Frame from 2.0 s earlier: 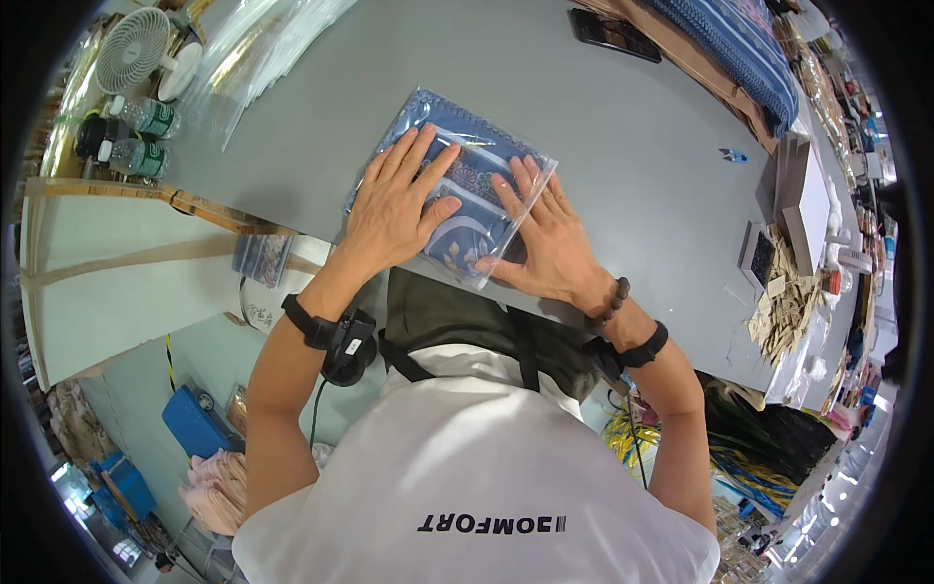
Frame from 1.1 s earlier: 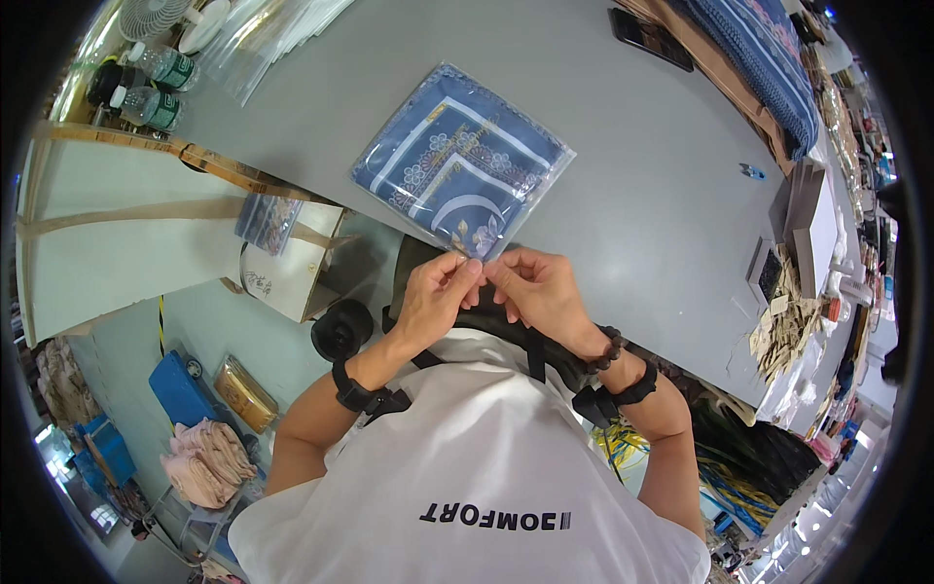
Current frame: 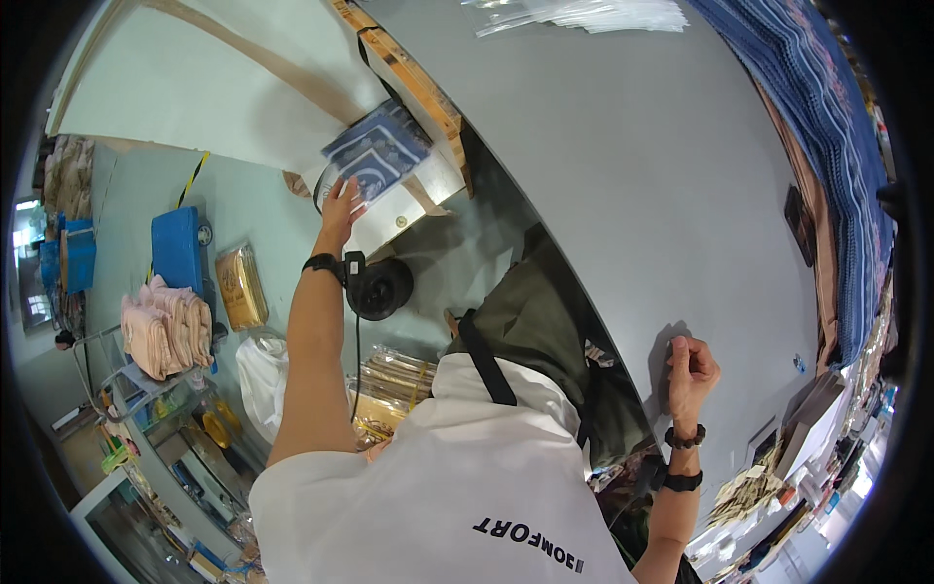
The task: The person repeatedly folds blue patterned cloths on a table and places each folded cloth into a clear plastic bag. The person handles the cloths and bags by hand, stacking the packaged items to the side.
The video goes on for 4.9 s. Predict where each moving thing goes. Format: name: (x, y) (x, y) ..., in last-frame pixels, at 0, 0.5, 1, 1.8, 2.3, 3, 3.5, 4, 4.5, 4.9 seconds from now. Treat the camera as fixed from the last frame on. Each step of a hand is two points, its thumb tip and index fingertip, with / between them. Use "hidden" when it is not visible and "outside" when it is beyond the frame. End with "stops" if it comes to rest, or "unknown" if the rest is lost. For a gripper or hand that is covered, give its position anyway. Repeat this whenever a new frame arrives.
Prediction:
blue patterned cloth packed in a clear bag: (374, 155) (394, 157) stops
blue floral cloth: (843, 117) (843, 117) (885, 197) (879, 211) (888, 216) hidden (892, 234) (879, 280) (785, 338) (838, 271)
left hand: (352, 184)/(350, 181) (343, 147)/(336, 128) (697, 85)/(700, 72) (851, 199)/(846, 185) (877, 200)/(867, 206) (828, 100)/(820, 89) outside (795, 212)/(821, 214) unknown
right hand: (679, 338)/(673, 348) (777, 312)/(774, 316) (849, 258)/(852, 259) (860, 254)/(868, 254) (866, 275)/(876, 265) (824, 467)/(829, 463) (819, 476)/(828, 470) (858, 316)/(874, 310) (834, 513)/(841, 497) unknown

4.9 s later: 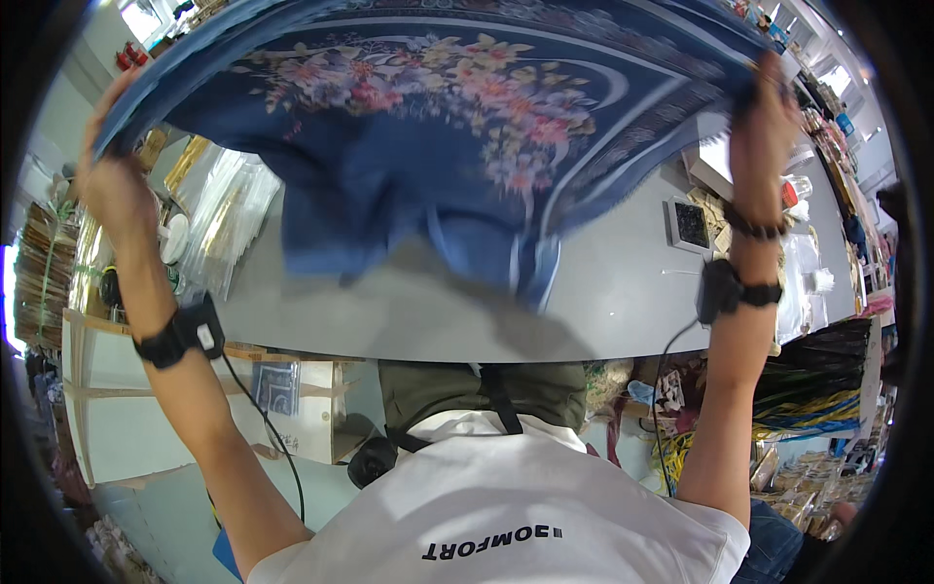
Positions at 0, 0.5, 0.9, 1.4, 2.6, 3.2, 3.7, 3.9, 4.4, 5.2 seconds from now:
blue floral cloth: (438, 131) (464, 247) (463, 248) (454, 269) (466, 283) (520, 280) (523, 281) (529, 276) (477, 280) (549, 249)
left hand: (115, 124)/(132, 83) (310, 366)/(312, 342) (328, 172)/(322, 179) (298, 246)/(299, 231) (321, 323)/(306, 316) (526, 307)/(520, 292) (526, 289)/(535, 260) (524, 290)/(529, 249) (442, 287)/(424, 257) (246, 254)/(239, 248)
right hand: (765, 67)/(743, 66) (628, 340)/(629, 338) (589, 160)/(604, 155) (617, 232)/(611, 226) (611, 298)/(613, 284) (602, 277)/(628, 273) (605, 269)/(621, 269) (605, 248)/(604, 239) (468, 287)/(459, 263) (537, 236)/(538, 212)

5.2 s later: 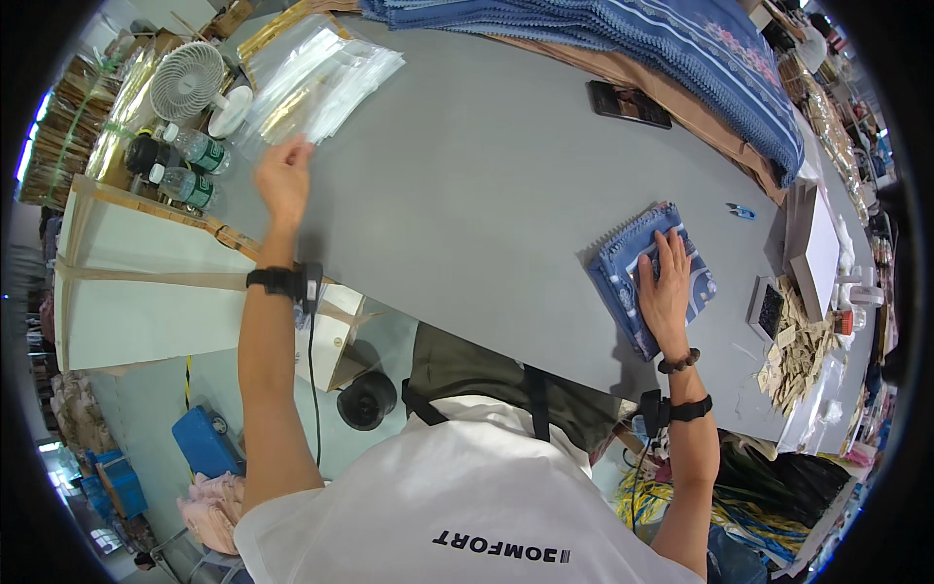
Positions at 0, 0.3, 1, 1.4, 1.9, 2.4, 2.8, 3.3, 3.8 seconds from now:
blue floral cloth: (652, 277) (660, 272) (660, 272) (641, 270) (629, 308) (588, 281) (526, 303) (525, 266) (477, 238)
clear plastic bag: (304, 99) (448, 183) (449, 194) (452, 202) (489, 212) (487, 229) (477, 223) (500, 226) (484, 239)
left hand: (312, 151)/(306, 142) (456, 245)/(460, 237) (395, 257)/(395, 248) (496, 273)/(513, 248) (542, 273)/(553, 241) (543, 234)/(542, 219) (531, 249)/(523, 242) (498, 307)/(493, 316) (500, 323)/(493, 341)
right hand: (643, 257)/(654, 233) (511, 272)/(509, 244) (523, 245)/(526, 226) (610, 266)/(596, 234) (596, 298)/(596, 267) (529, 277)/(550, 224) (470, 304)/(476, 264) (479, 248)/(519, 183) (413, 242)/(459, 173)

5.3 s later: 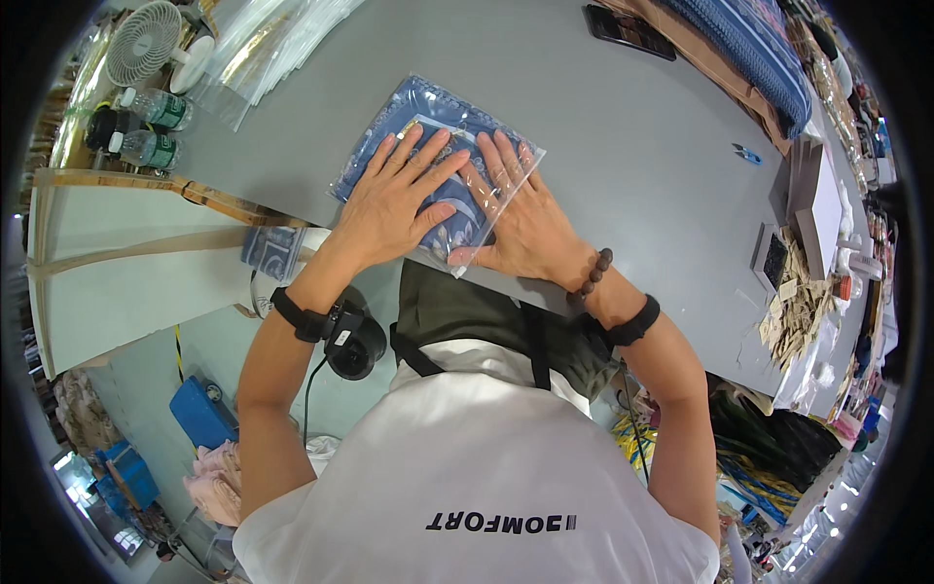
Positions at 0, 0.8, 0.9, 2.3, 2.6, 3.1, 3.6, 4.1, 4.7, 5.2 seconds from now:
blue floral cloth: (435, 172) (437, 177) (436, 176) (267, 256) stops
clear plastic bag: (438, 175) (438, 180) (438, 179) (267, 256) stops
left hand: (452, 208)/(464, 155) (456, 275)/(462, 293) (457, 279)/(463, 295) (261, 261)/(260, 253) (197, 199)/(192, 182) outside outside outside outside outside
right hand: (456, 256)/(470, 161) (473, 272)/(475, 283) (476, 260)/(478, 272) (643, 157)/(645, 162) (708, 32)/(712, 29) (723, 12)/(725, 14) (730, 1)/(733, 4) outside (735, 8)/outside (829, 134)/(834, 126)

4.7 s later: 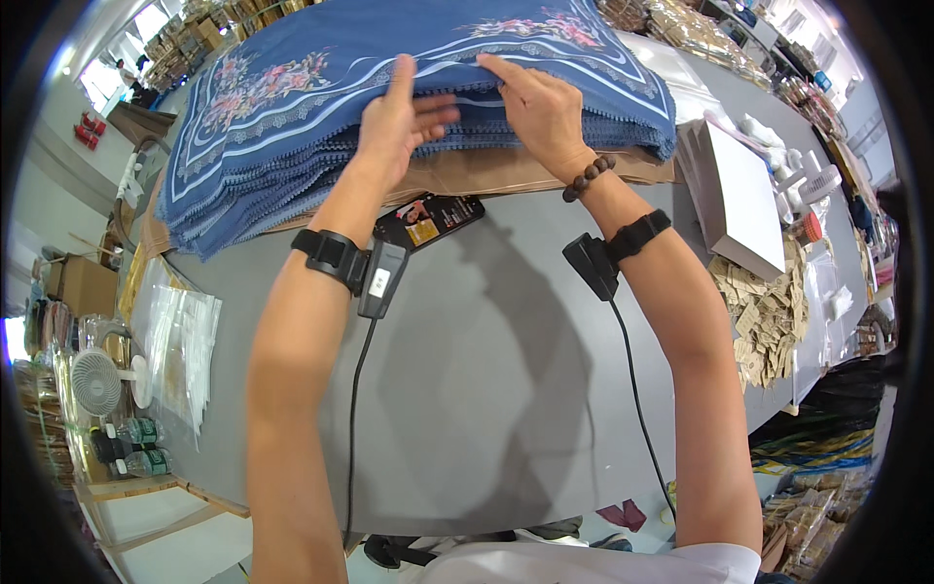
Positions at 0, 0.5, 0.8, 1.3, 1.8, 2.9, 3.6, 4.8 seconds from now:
blue floral cloth: (416, 44) (392, 64) (282, 128) (352, 162) (419, 398) (390, 485) (425, 390) (403, 454)
left hand: (417, 71)/(429, 96) (281, 112)/(280, 115) (238, 150)/(238, 152) (293, 193)/(289, 199) (285, 289)/(285, 253) (232, 534)/(235, 517) (275, 284)/(259, 279) (221, 384)/(211, 368)
right hand: (506, 84)/(487, 63) (699, 130)/(699, 114) (812, 197)/(808, 184) (579, 238)/(547, 199) (790, 322)/(810, 309) (665, 478)/(670, 469) (563, 222)/(581, 209) (602, 298)/(613, 285)

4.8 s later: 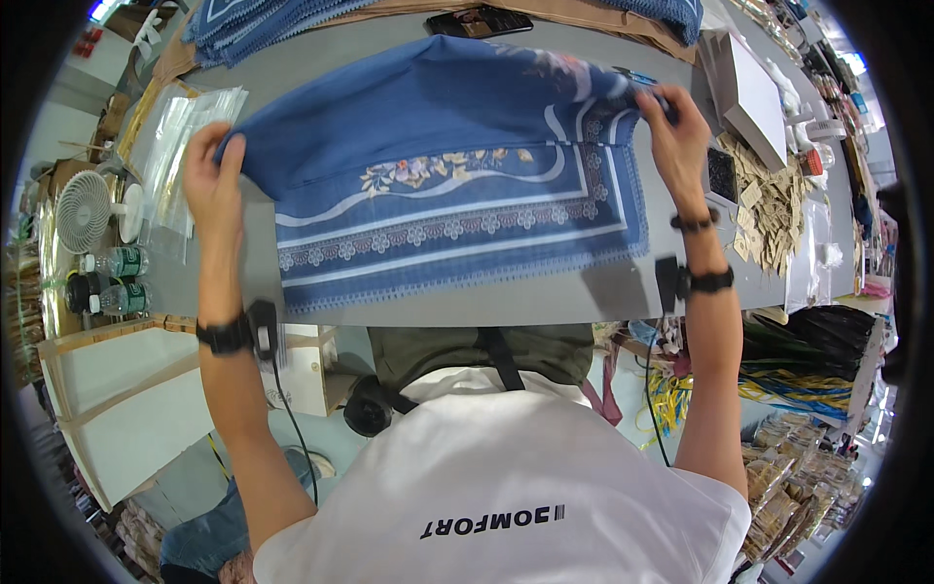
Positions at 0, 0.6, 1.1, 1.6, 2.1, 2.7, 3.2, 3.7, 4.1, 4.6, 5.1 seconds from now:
blue floral cloth: (452, 175) (467, 213) (521, 211) (465, 217) (436, 220) (445, 227) (413, 226) (472, 216) (529, 189) stops
clear plastic bag: hidden hidden hidden hidden hidden hidden hidden (179, 174) (257, 188) (346, 192) (319, 198)
left hand: (238, 148)/(229, 136) (308, 223)/(302, 224) (529, 226)/(518, 191) (422, 216)/(429, 206) (389, 222)/(388, 202) (423, 249)/(399, 224) (399, 252)/(385, 228) (192, 200)/(187, 188) (301, 213)/(306, 200) (304, 275)/(303, 271) (323, 281)/(318, 273)
right hand: (636, 100)/(644, 97) (631, 193)/(649, 183) (612, 200)/(633, 198) (476, 236)/(463, 215) (432, 213)/(414, 190) (441, 187)/(435, 168) (406, 197)/(391, 181) (473, 190)/(458, 156) (471, 186)/(459, 160) (387, 267)/(384, 253) (489, 183)/(477, 160)

